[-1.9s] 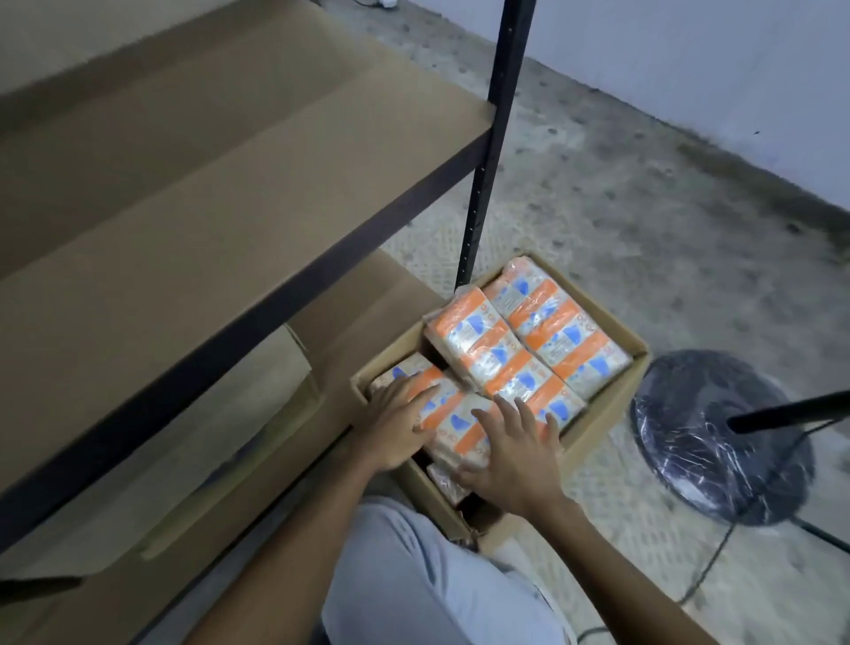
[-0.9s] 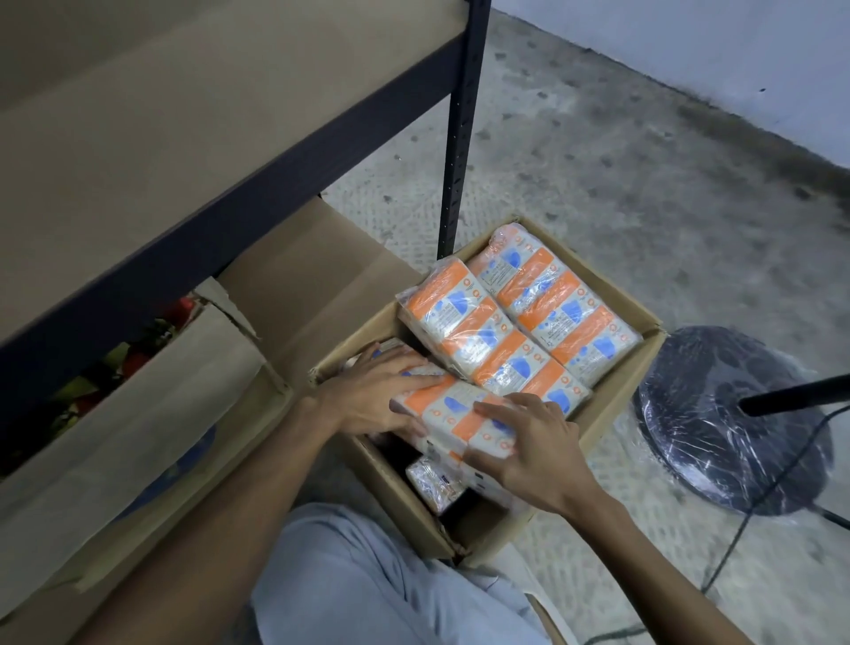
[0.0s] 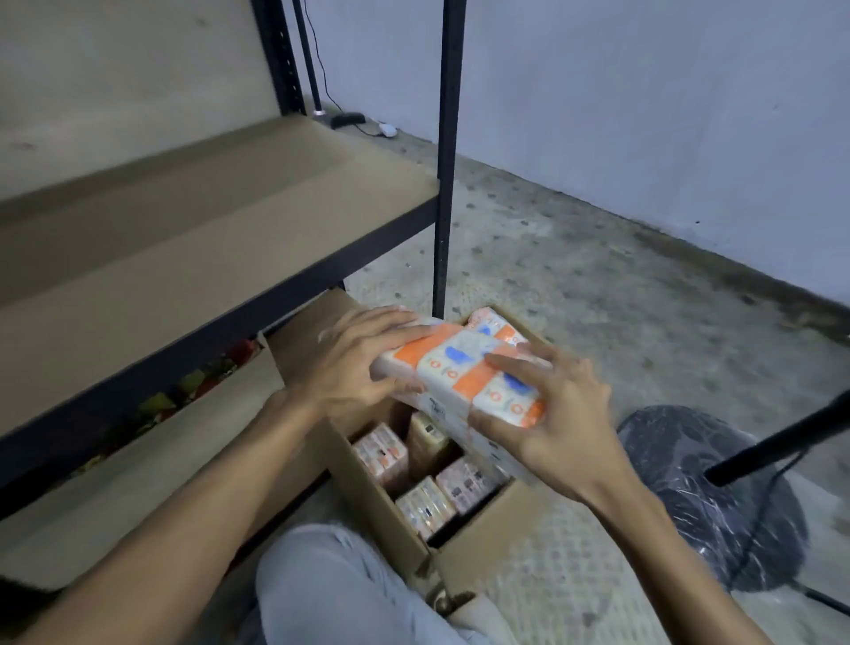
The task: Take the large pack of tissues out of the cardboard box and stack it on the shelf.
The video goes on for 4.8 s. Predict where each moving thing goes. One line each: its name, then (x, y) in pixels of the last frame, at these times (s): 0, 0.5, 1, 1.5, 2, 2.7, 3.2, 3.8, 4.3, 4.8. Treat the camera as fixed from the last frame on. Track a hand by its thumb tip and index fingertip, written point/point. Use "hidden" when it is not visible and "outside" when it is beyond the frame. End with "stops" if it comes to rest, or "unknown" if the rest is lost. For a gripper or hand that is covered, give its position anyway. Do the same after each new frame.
large orange-and-white tissue pack: (445, 368) (400, 257) (308, 226) (268, 200) (249, 187) (293, 153) (312, 133) (300, 121) (298, 119) (309, 121)
left hand: (426, 379)/(429, 322) (361, 269)/(377, 188) (256, 226)/(270, 165) (230, 214)/(202, 148) (225, 239)/(202, 216) (256, 212)/(233, 194) (272, 200)/(252, 181) stops
right hand: (474, 416)/(485, 354) (429, 327)/(447, 245) (289, 242)/(315, 193) (255, 217)/(291, 177) (243, 240)/(265, 167) (306, 192)/(317, 140) (324, 166)/(334, 119) (315, 152)/(326, 108) (313, 151)/(324, 106) (336, 167)/(339, 115)

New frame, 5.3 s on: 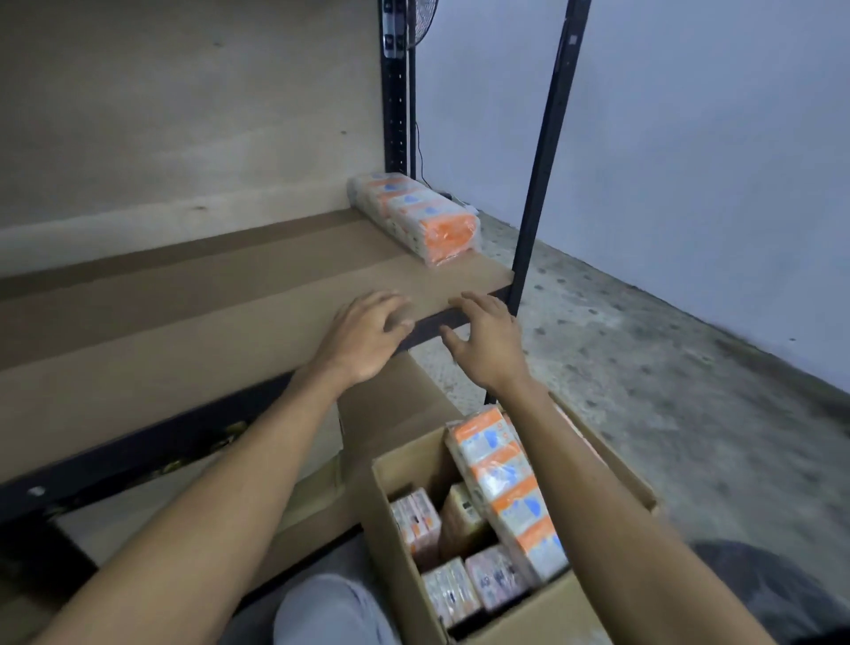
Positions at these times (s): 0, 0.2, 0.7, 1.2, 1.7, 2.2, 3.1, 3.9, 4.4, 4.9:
large orange-and-white tissue pack: (507, 495) (507, 495) (498, 478) (494, 494) (495, 511) (504, 503) (543, 375) (372, 295) (375, 290) (361, 286)
left hand: (410, 318)/(410, 292) (451, 364)/(454, 332) (501, 482)/(495, 445) (498, 486)/(514, 441) (484, 488)/(515, 444) (495, 472)/(512, 437) (515, 379)/(526, 324) (310, 280)/(320, 245) (310, 270)/(322, 237) (279, 303)/(255, 259)
right hand: (443, 324)/(450, 297) (471, 382)/(482, 356) (511, 508)/(541, 473) (488, 514)/(539, 469) (491, 522)/(536, 471) (497, 510)/(537, 461) (533, 433)/(588, 361) (333, 315)/(364, 249) (326, 304)/(359, 260) (357, 336)/(375, 261)

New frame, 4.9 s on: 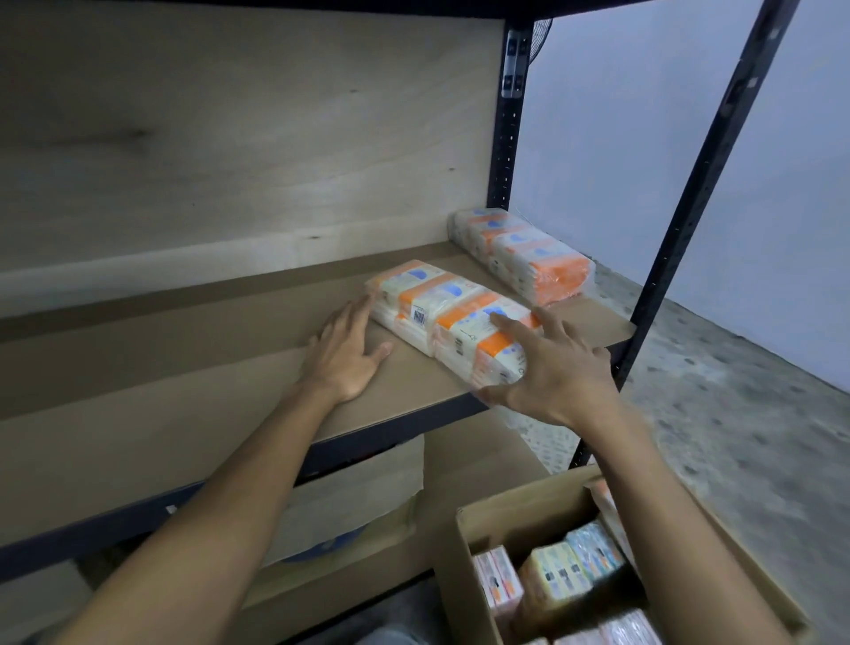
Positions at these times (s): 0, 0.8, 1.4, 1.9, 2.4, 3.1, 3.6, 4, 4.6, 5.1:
large orange-and-white tissue pack: (452, 319) (441, 294) (448, 284) (497, 215) (524, 217) (510, 212) (508, 214) (508, 213) (520, 225) (520, 225)
left hand: (388, 339)/(368, 293) (390, 343)/(380, 321) (404, 338)/(393, 317) (437, 321)/(427, 302) (447, 313)/(436, 294) (448, 313)/(439, 294) (447, 312)/(437, 293) (447, 313)/(437, 295) (488, 346)/(485, 326) (605, 468)/(614, 430)
right hand: (476, 387)/(496, 308) (439, 345)/(468, 289) (457, 319)/(478, 289) (506, 246)/(529, 218) (537, 238)/(556, 214) (524, 239)/(547, 209) (514, 250)/(545, 210) (517, 252)/(546, 210) (545, 324)/(557, 288) (620, 489)/(631, 453)

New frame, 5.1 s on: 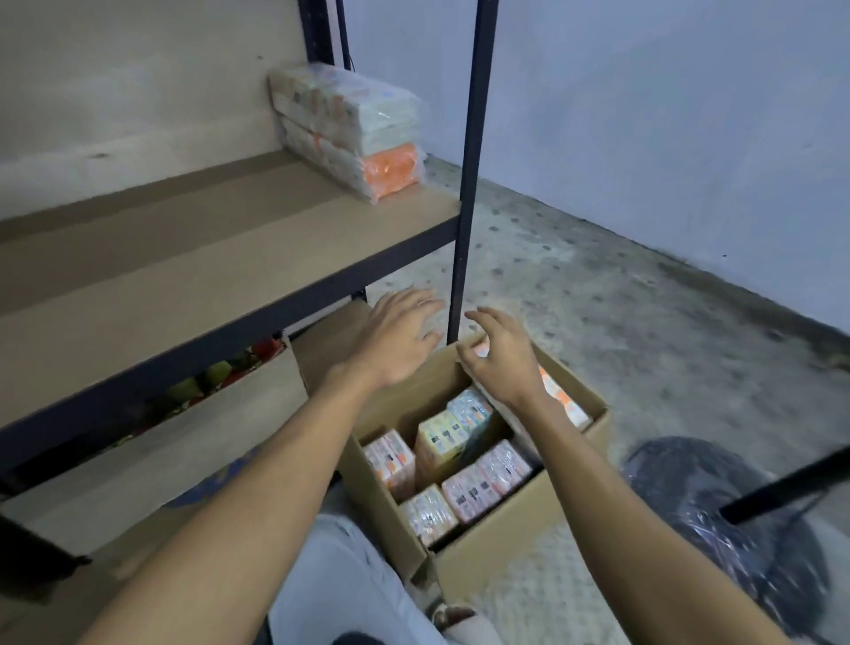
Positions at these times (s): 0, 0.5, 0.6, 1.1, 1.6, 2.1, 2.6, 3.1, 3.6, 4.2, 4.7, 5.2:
large orange-and-white tissue pack: (547, 399) (528, 372) (527, 372) (528, 381) (522, 380) (525, 357) (529, 325) (360, 240) (291, 206) (282, 202) (264, 188) (263, 189)
left hand: (441, 326)/(447, 295) (492, 396)/(497, 348) (500, 397)/(508, 347) (500, 407)/(542, 360) (503, 409)/(537, 361) (508, 390)/(537, 334) (505, 362)/(538, 282) (346, 285)/(367, 197) (272, 238)/(278, 183) (254, 232)/(224, 176) (259, 249)/(240, 227) (258, 250)/(241, 228)
right hand: (460, 343)/(468, 313) (507, 410)/(538, 372) (512, 415)/(545, 373) (505, 416)/(551, 370) (508, 416)/(548, 369) (515, 404)/(552, 345) (521, 380)/(564, 304) (365, 291)/(404, 212) (281, 237)/(327, 194) (302, 263)/(322, 193) (288, 248)/(312, 184) (286, 246)/(309, 193)

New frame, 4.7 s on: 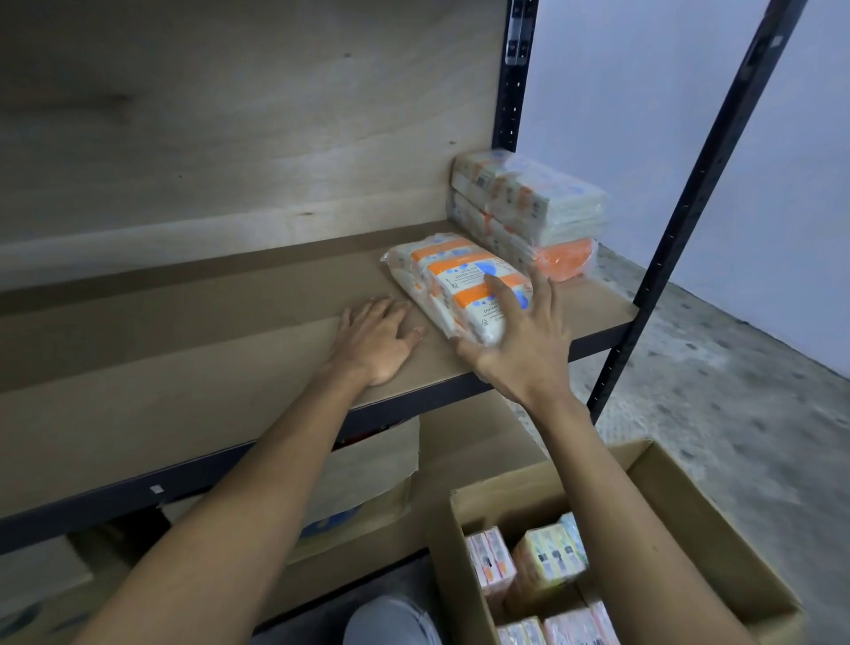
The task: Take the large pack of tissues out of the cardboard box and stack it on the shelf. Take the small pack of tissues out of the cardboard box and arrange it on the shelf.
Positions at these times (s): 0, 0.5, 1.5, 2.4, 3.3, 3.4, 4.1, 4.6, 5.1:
large orange-and-white tissue pack: (458, 282) (457, 283) (549, 147) (529, 147) (523, 145) (524, 144) (533, 152) stops
left hand: (422, 323)/(407, 296) (421, 323)/(408, 297) (465, 296)/(448, 275) (473, 290)/(461, 269) (472, 291)/(460, 271) (473, 291)/(460, 271) (480, 308)/(470, 289) (537, 402)/(530, 358) (549, 546)/(527, 495)
right hand: (458, 334)/(493, 274) (456, 332)/(488, 282) (556, 173)/(593, 135) (534, 169)/(564, 132) (530, 170)/(563, 132) (530, 168)/(567, 126) (551, 253)/(564, 208) (552, 411)/(561, 362) (557, 539)/(566, 497)

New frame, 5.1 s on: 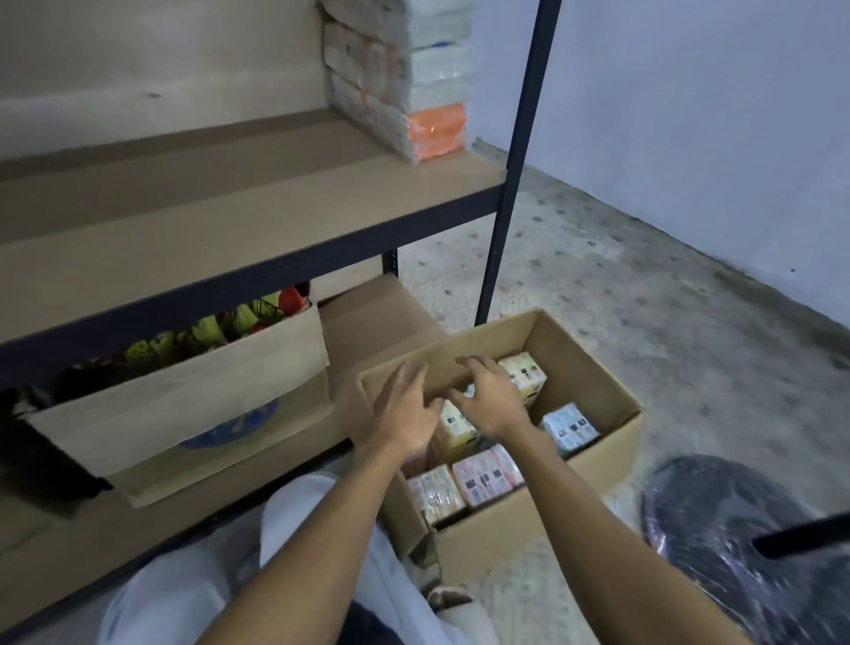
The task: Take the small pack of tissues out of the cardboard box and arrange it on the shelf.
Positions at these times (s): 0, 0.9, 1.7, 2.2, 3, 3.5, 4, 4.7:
small pink tissue pack: (407, 429) (412, 425) (419, 429) (415, 400) (354, 273) (53, 159) (15, 207) (58, 198)
small yellow tissue pack: (454, 428) (450, 427) (454, 430) (461, 400) (516, 234) (350, 94) (251, 159) (225, 169)
left hand: (441, 394)/(423, 359) (432, 418)/(406, 399) (434, 421)/(425, 410) (432, 395)/(423, 372) (342, 272)/(337, 214) outside outside (62, 247)/(5, 179)
right hand: (450, 389)/(458, 356) (443, 423)/(448, 393) (452, 431)/(450, 395) (461, 404)/(462, 356) (518, 246)/(532, 138) (367, 108)/outside (277, 199)/(287, 110) (228, 199)/(247, 132)

